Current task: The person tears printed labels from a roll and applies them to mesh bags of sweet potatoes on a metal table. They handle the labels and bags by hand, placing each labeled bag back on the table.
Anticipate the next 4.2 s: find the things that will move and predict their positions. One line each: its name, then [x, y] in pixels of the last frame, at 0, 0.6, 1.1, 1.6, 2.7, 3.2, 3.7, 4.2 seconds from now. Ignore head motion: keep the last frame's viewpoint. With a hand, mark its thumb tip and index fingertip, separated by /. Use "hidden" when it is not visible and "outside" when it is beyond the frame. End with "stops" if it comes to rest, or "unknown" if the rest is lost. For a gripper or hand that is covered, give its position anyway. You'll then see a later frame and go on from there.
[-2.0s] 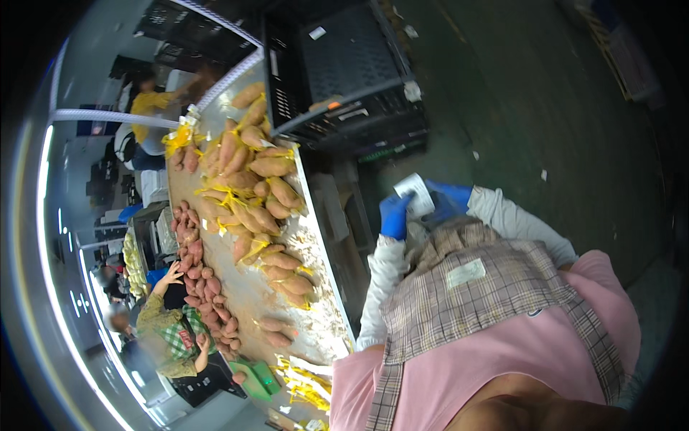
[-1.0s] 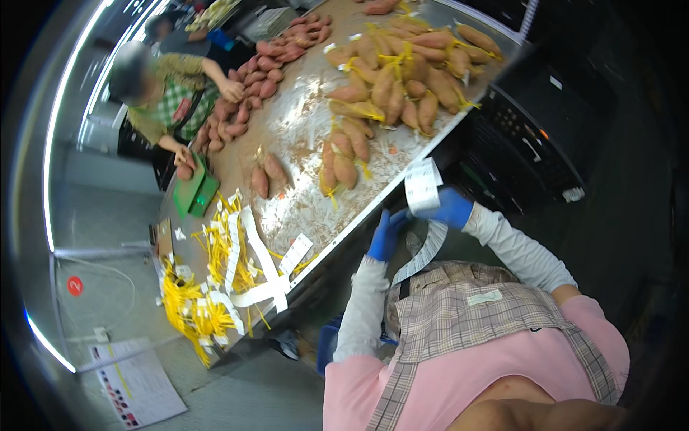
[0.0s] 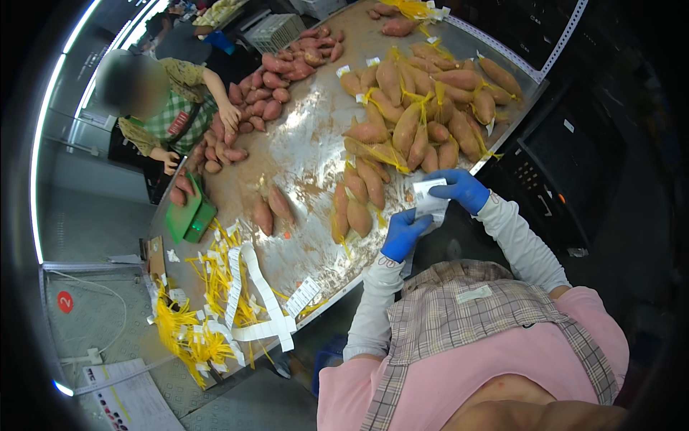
white printed label strip: [431, 201] [470, 224] [396, 237] [386, 240] [389, 229] [374, 240] [372, 234] [372, 234]
single white printed label: hidden hidden hidden hidden hidden [367, 144] [364, 152] [351, 142]
left hand: [431, 219]/[434, 212] [424, 257]/[419, 252] [477, 276]/[484, 266] [350, 227]/[356, 215] [390, 226]/[392, 221] [365, 234]/[369, 234] [357, 190]/[352, 188] [367, 199]/[336, 187]
right hand: [437, 188]/[425, 178] [533, 139]/[534, 125] [379, 221]/[371, 224] [441, 265]/[442, 260] [390, 216]/[382, 215] [376, 143]/[373, 146] [376, 146]/[373, 147] [362, 139]/[357, 141]

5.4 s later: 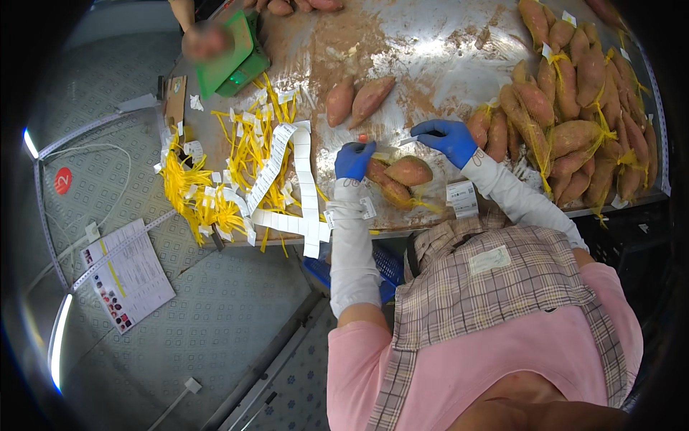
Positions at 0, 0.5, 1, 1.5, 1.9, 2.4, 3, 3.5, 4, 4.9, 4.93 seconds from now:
white printed label strip: [462, 199] [462, 199] [462, 199] [462, 199] [462, 199] [462, 199] [462, 199] [462, 199] [462, 199] [501, 196] [503, 197]
single white printed label: [408, 140] [398, 138] [381, 150] [380, 155] [381, 160] [381, 159] [380, 156] [387, 157] [372, 161] hidden hidden
yellow mesh bag of sweet potatoes: [399, 179] [398, 182] [403, 188] [405, 180] [400, 181] [391, 180] [400, 181] [406, 178] [401, 181] [416, 203] [416, 203]
left hand: [369, 150]/[364, 146] [372, 157]/[374, 155] [376, 177]/[376, 174] [381, 166]/[387, 159] [386, 165]/[388, 153] [382, 166]/[386, 152] [380, 159]/[386, 155] [385, 160]/[388, 156] [371, 166]/[365, 160] [498, 188]/[496, 180] [501, 189]/[498, 182]
right hand: [422, 140]/[417, 133] [411, 137]/[406, 133] [392, 148]/[387, 143] [394, 153]/[383, 149] [397, 159]/[388, 160] [399, 158]/[391, 157] [396, 162]/[390, 159] [389, 153]/[391, 147] [479, 160]/[477, 156] [522, 202]/[520, 184] [527, 203]/[526, 183]

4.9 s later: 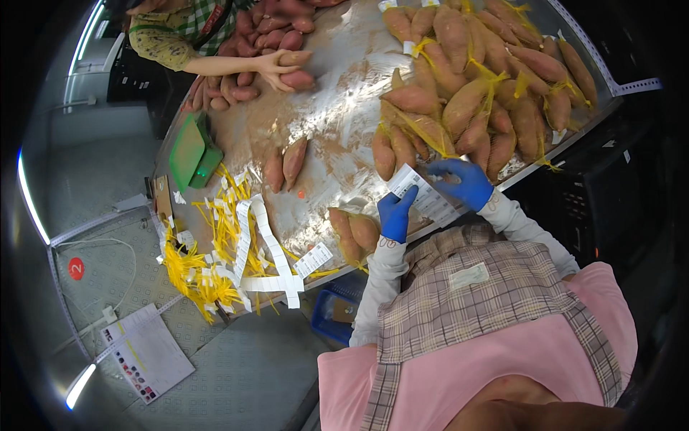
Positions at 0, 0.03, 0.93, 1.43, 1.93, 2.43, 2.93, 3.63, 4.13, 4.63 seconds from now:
white printed label strip: [423, 195] [426, 195] [424, 206] [421, 202] [428, 193] [413, 184] [400, 182] [397, 177] [400, 179] [409, 176]
yellow mesh bag of sweet potatoes: [393, 152] [393, 152] [393, 152] [393, 152] [398, 152] [393, 180] [394, 190] [388, 190] [391, 192] [398, 192]
left hand: [414, 188]/[414, 183] [418, 189]/[417, 184] [413, 203]/[412, 189] [391, 185]/[390, 179] [398, 148]/[373, 136] [380, 162]/[365, 157] [362, 161]/[367, 156] [361, 172]/[367, 153] [359, 166]/[367, 154] [361, 160]/[366, 156]
right hand: [436, 190]/[431, 175] [439, 188]/[431, 171] [423, 194]/[426, 193] [422, 190]/[426, 190] [428, 182]/[431, 186] [406, 171]/[411, 173] [376, 161]/[383, 163] [373, 159]/[385, 159] [372, 159]/[382, 158] [385, 162]/[394, 154]

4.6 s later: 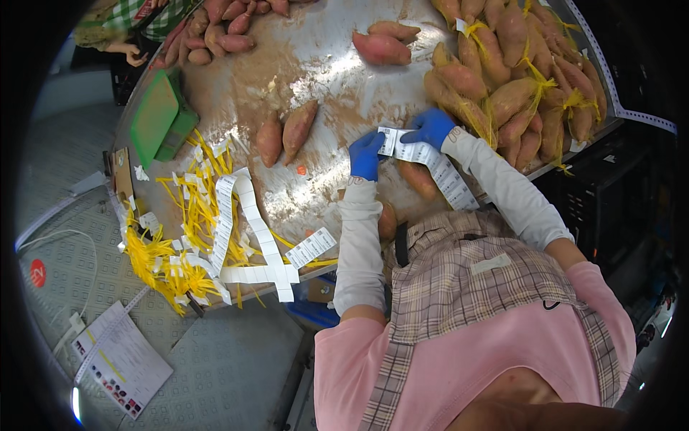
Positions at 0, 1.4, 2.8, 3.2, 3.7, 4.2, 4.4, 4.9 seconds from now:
white printed label strip: [434, 159] [459, 190] [458, 192] [456, 185] [447, 176] [475, 168] [463, 166] [455, 179]
yellow mesh bag of sweet potatoes: [418, 176] [389, 202] [376, 193] stops
left hand: [379, 136]/[382, 131] [369, 137]/[359, 124] [436, 175]/[433, 170] [409, 165]/[408, 158] [393, 184]/[387, 173] [390, 171]/[404, 169] [401, 160]/[421, 164] [408, 158]/[406, 160]
right hand: [407, 141]/[413, 133] [456, 175]/[453, 173] [454, 173]/[451, 161] [440, 154]/[439, 147] [427, 144]/[428, 143] [467, 134]/[462, 134] [444, 134]/[441, 134] [442, 152]/[439, 152]

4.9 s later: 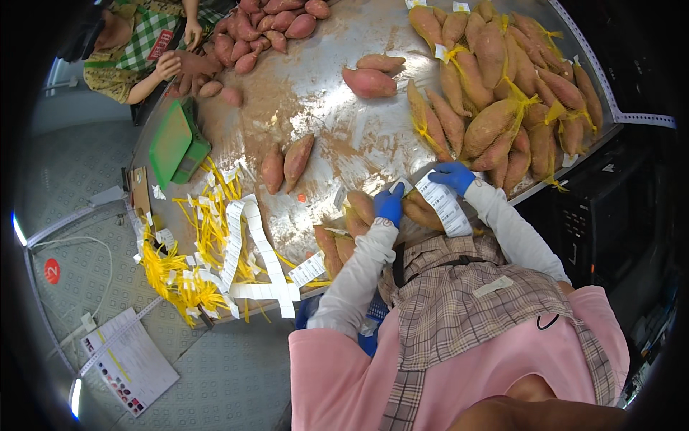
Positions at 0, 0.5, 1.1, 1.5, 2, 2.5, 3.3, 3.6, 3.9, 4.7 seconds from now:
white printed label strip: [444, 204] [435, 188] [444, 211] [442, 215] [442, 216] [438, 223] [455, 236] [456, 230] [451, 216] [459, 212]
left hand: [401, 185]/[400, 187] [403, 178]/[413, 173] [418, 202]/[430, 193] [419, 202]/[431, 196] [420, 198]/[430, 192] [405, 195]/[420, 190] [396, 192]/[405, 189] [400, 191]/[404, 188] [390, 186]/[383, 177] [446, 195]/[443, 193]
right hand: [429, 178]/[428, 179] [414, 161]/[416, 162] [433, 190]/[438, 193] [431, 190]/[436, 194] [431, 191]/[434, 194] [426, 211]/[429, 205] [468, 235]/[469, 229] [468, 228]/[465, 221] [463, 212]/[462, 206] [457, 205]/[449, 174]

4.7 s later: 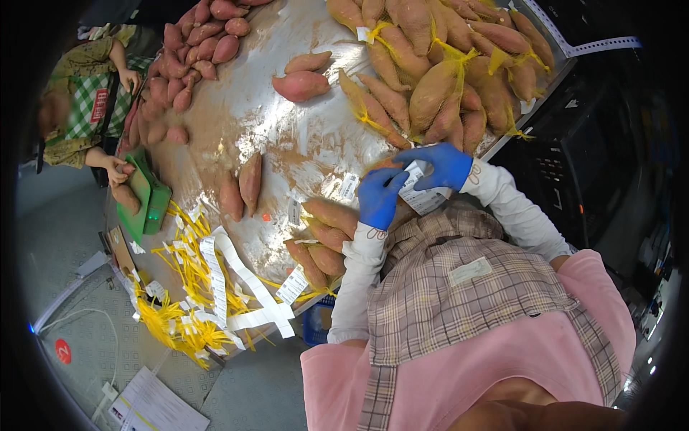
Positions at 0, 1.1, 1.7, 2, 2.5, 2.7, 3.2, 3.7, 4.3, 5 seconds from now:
white printed label strip: [423, 190] [426, 169] [416, 169] [416, 168] [423, 165] [417, 169] [409, 173] [397, 167] [395, 163] [395, 161]
yellow mesh bag of sweet potatoes: [377, 108] [371, 109] [359, 145] [363, 147] [355, 142] [357, 146] [356, 142] [349, 137] stops
left hand: [405, 176]/[402, 174] [368, 95]/[327, 87] [337, 127]/[324, 120] [368, 149]/[356, 128] [360, 178]/[356, 157] [354, 177]/[337, 160] [350, 155]/[348, 156] [341, 147]/[346, 152] stops
right hand: [418, 184]/[403, 154] [420, 151]/[417, 148] [402, 149]/[397, 143] [400, 146]/[391, 138] [413, 148]/[405, 142] [404, 149]/[398, 146] [390, 153]/[385, 151] [360, 156]/[363, 148] [349, 152]/[358, 144] [349, 151]/[358, 141]

